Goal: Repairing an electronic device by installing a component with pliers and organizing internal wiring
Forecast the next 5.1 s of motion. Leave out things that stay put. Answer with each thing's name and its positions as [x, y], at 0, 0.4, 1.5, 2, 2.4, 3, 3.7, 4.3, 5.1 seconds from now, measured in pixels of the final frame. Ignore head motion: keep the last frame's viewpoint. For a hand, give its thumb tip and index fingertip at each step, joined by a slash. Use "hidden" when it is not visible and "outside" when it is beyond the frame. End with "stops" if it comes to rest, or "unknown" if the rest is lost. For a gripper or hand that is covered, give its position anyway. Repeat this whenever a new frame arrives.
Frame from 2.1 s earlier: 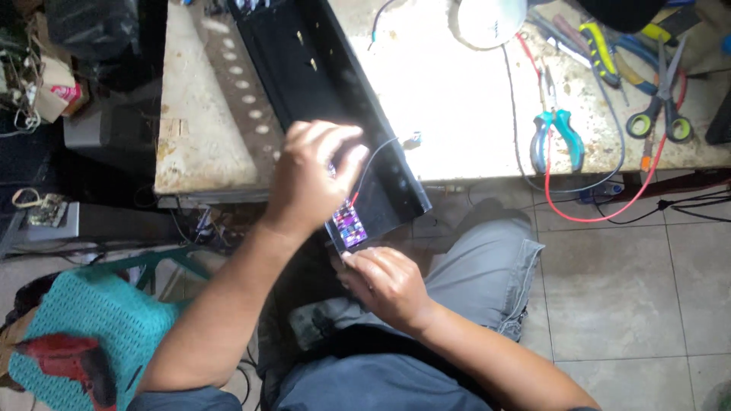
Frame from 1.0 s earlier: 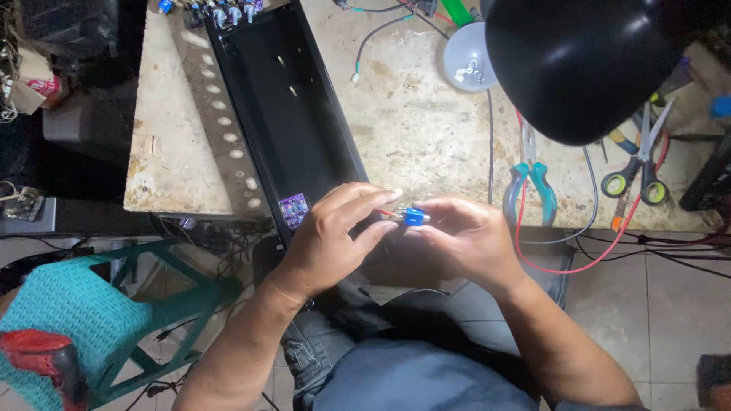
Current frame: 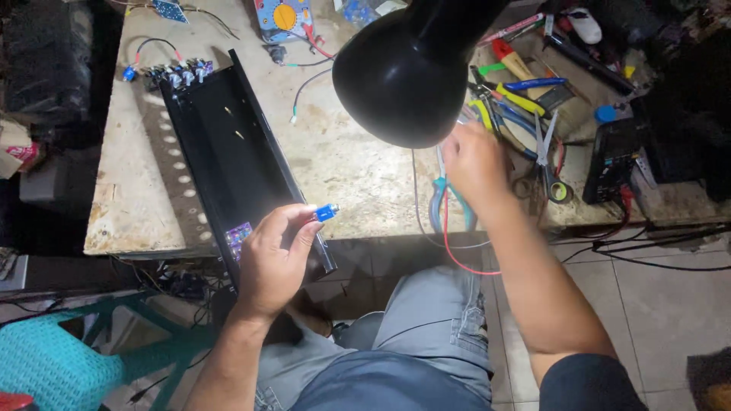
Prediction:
small blue switch with wires: [326, 212] [290, 205] [308, 236] [308, 240] [308, 239] hidden hidden hidden hidden
left hand: [318, 223]/[310, 211] [300, 216]/[288, 191] [313, 241]/[306, 231] [310, 248]/[307, 235] [308, 244]/[306, 232] [293, 249]/[288, 251] [298, 246]/[292, 248] [299, 244]/[292, 248] [298, 245]/[298, 238]
right hand: [448, 138]/[446, 139] [406, 99]/[410, 104] [387, 205]/[389, 206] [364, 222]/[366, 223] [368, 214]/[369, 215] [376, 214]/[383, 221] [374, 212]/[375, 214] stops

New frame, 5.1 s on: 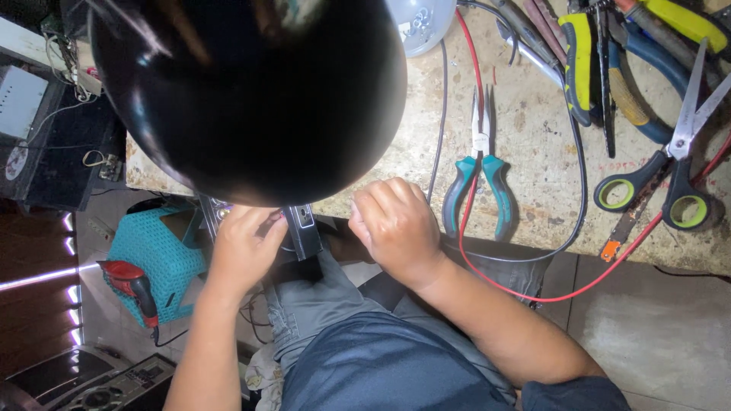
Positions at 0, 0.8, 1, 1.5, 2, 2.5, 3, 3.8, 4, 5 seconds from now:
left hand: [281, 218]/[281, 211] [285, 223]/[283, 210] [286, 225]/[285, 210] [286, 223]/[283, 210] [289, 224]/[289, 208] [292, 226]/[291, 209] [295, 225]/[295, 207] [289, 222]/[289, 205] [293, 219]/[296, 202] [278, 204]/[295, 195]
right hand: [356, 201]/[358, 201] [356, 200]/[358, 198] [352, 201]/[357, 197] [327, 210]/[334, 208] [306, 223]/[304, 214] [310, 221]/[305, 215] [338, 157]/[342, 144] [470, 84]/[472, 70] [496, 88]/[497, 74] [393, 96]/[388, 76]

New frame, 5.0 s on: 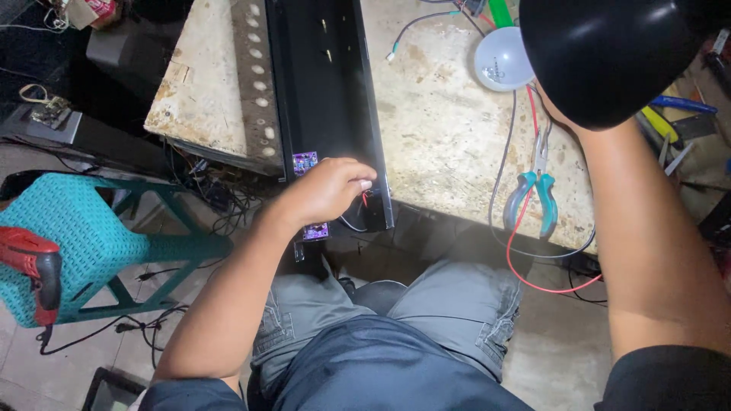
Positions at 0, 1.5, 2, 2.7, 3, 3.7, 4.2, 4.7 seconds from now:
long black metal chassis: [326, 103] [326, 103] [326, 103] [326, 103] [326, 103] [326, 103] [328, 107] [316, 114]
left hand: [366, 180]/[378, 177] [373, 199]/[381, 185] [375, 195]/[381, 183] [375, 198]/[382, 184] [373, 198]/[380, 184] [358, 188]/[381, 179] [314, 180]/[326, 155] [284, 229]/[273, 176]
right hand: [510, 114]/[511, 100] [397, 198]/[395, 191] [395, 189]/[394, 186] [405, 184]/[400, 212] [415, 186]/[408, 176] [394, 198]/[395, 184] [395, 196]/[393, 187] [369, 205]/[367, 198]

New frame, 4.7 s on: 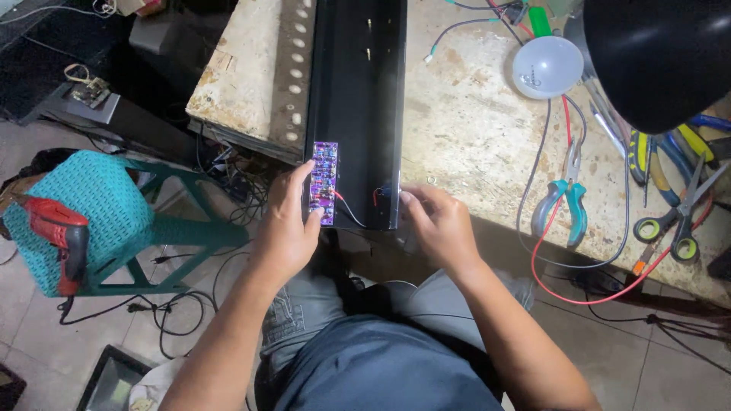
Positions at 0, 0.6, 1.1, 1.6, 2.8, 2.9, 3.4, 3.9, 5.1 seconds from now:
small blue switch with wires: [386, 191] [386, 191] [386, 191] [377, 186] [370, 188] stops
left hand: [316, 213]/[310, 160] [305, 193]/[311, 171] [329, 206]/[326, 207] [331, 185]/[336, 170] [357, 180]/[357, 166] [357, 174]/[356, 158] [344, 176]/[352, 158] [350, 184]/[355, 157] [356, 196]/[367, 177]
right hand: [400, 197]/[398, 190] [386, 193]/[386, 189] [387, 196]/[386, 192] [387, 196]/[384, 193] [383, 197]/[382, 189] [384, 196]/[382, 190] [388, 195]/[382, 195] [387, 194]/[382, 199] [388, 197]/[382, 193]

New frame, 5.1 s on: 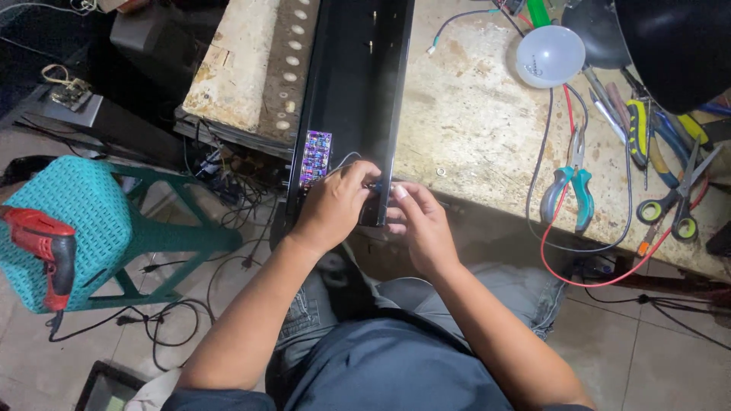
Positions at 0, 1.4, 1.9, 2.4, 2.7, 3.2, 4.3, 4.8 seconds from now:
long black metal chassis: [355, 97] [405, 89] [377, 95] stops
small blue switch with wires: [376, 187] [464, 162] [416, 192] [413, 191] stops
left hand: [367, 191]/[378, 171] [428, 146]/[440, 125] [407, 204]/[414, 185] [409, 198]/[410, 186] [410, 198]/[408, 189] [393, 155]/[410, 150] [393, 171]/[406, 155] [397, 170]/[406, 159]
right hand: [399, 190]/[391, 187] [495, 181]/[486, 166] [422, 205]/[431, 185] [434, 194]/[427, 188] stops

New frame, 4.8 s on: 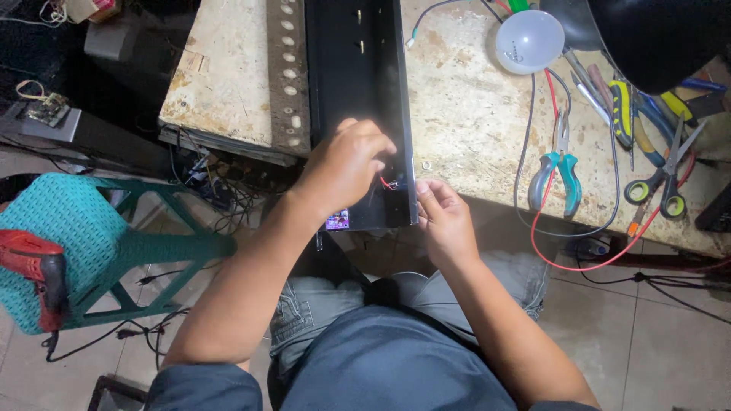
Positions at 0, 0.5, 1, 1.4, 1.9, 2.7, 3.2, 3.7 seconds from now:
small blue switch with wires: [397, 183] [399, 185] [398, 187] [381, 187] stops
small metal nut: [426, 167] [426, 167] [426, 167] [426, 167] [421, 168] [401, 185] stops
left hand: [381, 167]/[389, 155] [397, 193]/[400, 178] [398, 190]/[397, 178] [382, 190]/[381, 178] stops
right hand: [419, 185]/[414, 186] [424, 185]/[415, 184] [418, 188]/[412, 185] [408, 194]/[399, 187] [426, 183]/[425, 169] [403, 194]/[403, 187] stops

